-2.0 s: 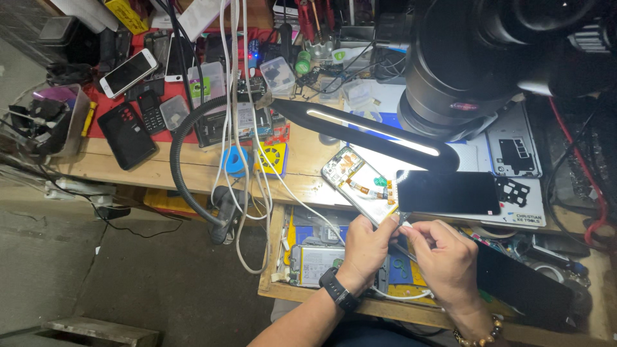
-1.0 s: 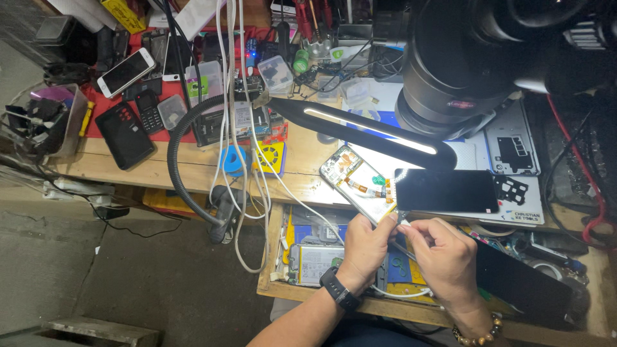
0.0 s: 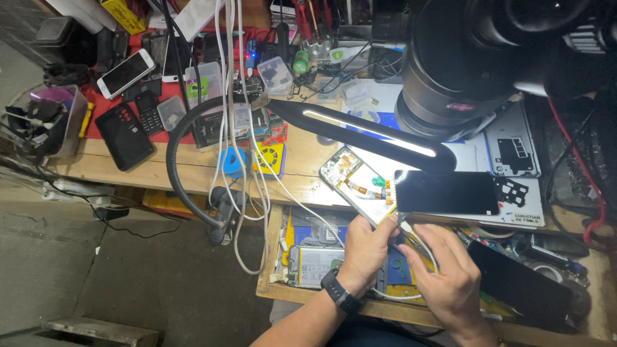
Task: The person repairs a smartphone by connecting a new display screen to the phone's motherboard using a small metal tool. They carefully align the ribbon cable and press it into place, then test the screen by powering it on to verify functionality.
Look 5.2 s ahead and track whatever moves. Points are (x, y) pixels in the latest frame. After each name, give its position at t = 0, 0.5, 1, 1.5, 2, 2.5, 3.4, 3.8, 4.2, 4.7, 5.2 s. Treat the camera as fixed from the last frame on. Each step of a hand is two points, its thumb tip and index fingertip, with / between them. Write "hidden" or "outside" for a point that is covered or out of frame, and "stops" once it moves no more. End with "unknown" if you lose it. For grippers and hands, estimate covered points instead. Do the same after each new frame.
right hand: (404, 250)/(418, 228) (406, 251)/(413, 229) (409, 249)/(413, 230) (416, 247)/(411, 231) (417, 252)/(410, 232) (418, 246)/(410, 229) (420, 244)/(410, 230) (406, 238)/(413, 223) (415, 234)/(419, 226) (408, 232)/(411, 222) (405, 230)/(409, 223)

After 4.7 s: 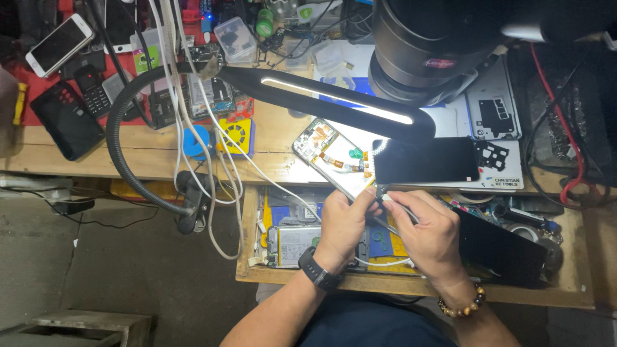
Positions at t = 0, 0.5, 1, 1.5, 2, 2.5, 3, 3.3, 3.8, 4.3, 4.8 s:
right hand: (388, 204)/(390, 193) (385, 202)/(388, 194) (385, 202)/(388, 195) (385, 202)/(388, 193) (385, 200)/(387, 194) (384, 202)/(390, 192) (348, 152)/(342, 145) (333, 146)/(326, 141) (329, 139)/(324, 134) (340, 144)/(325, 137) (356, 157)/(324, 138)

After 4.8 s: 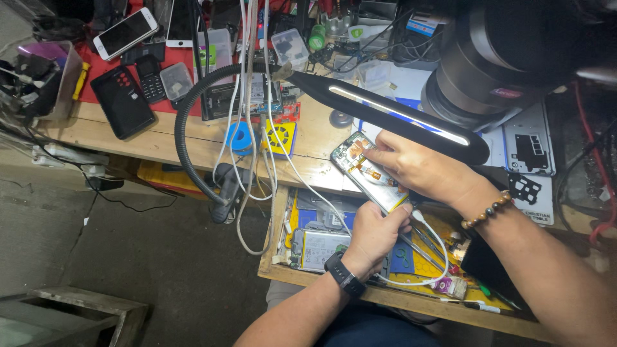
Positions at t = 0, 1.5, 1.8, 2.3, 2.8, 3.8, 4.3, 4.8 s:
right hand: (391, 174)/(363, 152) (410, 177)/(390, 154) (432, 226)/(444, 211) (419, 225)/(424, 219) (418, 222)/(422, 217) stops

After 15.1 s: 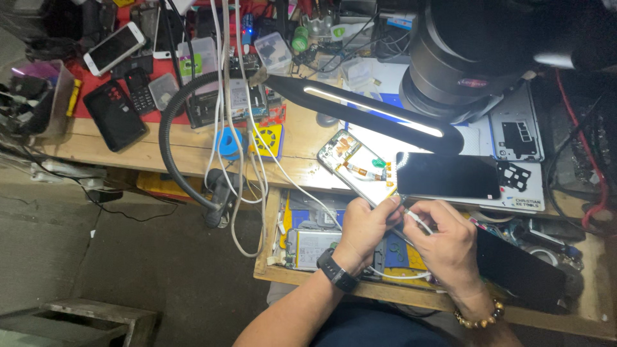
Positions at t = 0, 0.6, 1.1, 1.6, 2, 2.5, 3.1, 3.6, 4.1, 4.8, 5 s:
opened smartphone with exposed motherboard: (359, 170) (360, 167) (366, 172) (366, 173) (365, 173) (353, 166) (341, 157) (340, 155) (361, 171) (353, 173) (349, 175)
black display screen with ribbon cable: (447, 175) (447, 175) (447, 175) (447, 175) (447, 175) (447, 175) (447, 175) (447, 175) (443, 177) (553, 215) outside
left hand: (396, 198)/(401, 201) (396, 200)/(402, 203) (384, 203)/(385, 204) (382, 205)/(384, 205) (383, 204)/(385, 205) (381, 203)/(385, 197) (379, 209)/(379, 202) (376, 206)/(381, 201) (378, 204)/(382, 201) (362, 208)/(363, 208) (356, 207)/(356, 208)
right hand: (406, 220)/(413, 211) (377, 173)/(370, 162) (359, 158)/(350, 151) (354, 154)/(353, 152) (364, 149)/(352, 150) (346, 179)/(345, 159) (339, 166)/(346, 165) (342, 159)/(347, 160) (441, 205)/(444, 167) (504, 245)/(526, 197) outside

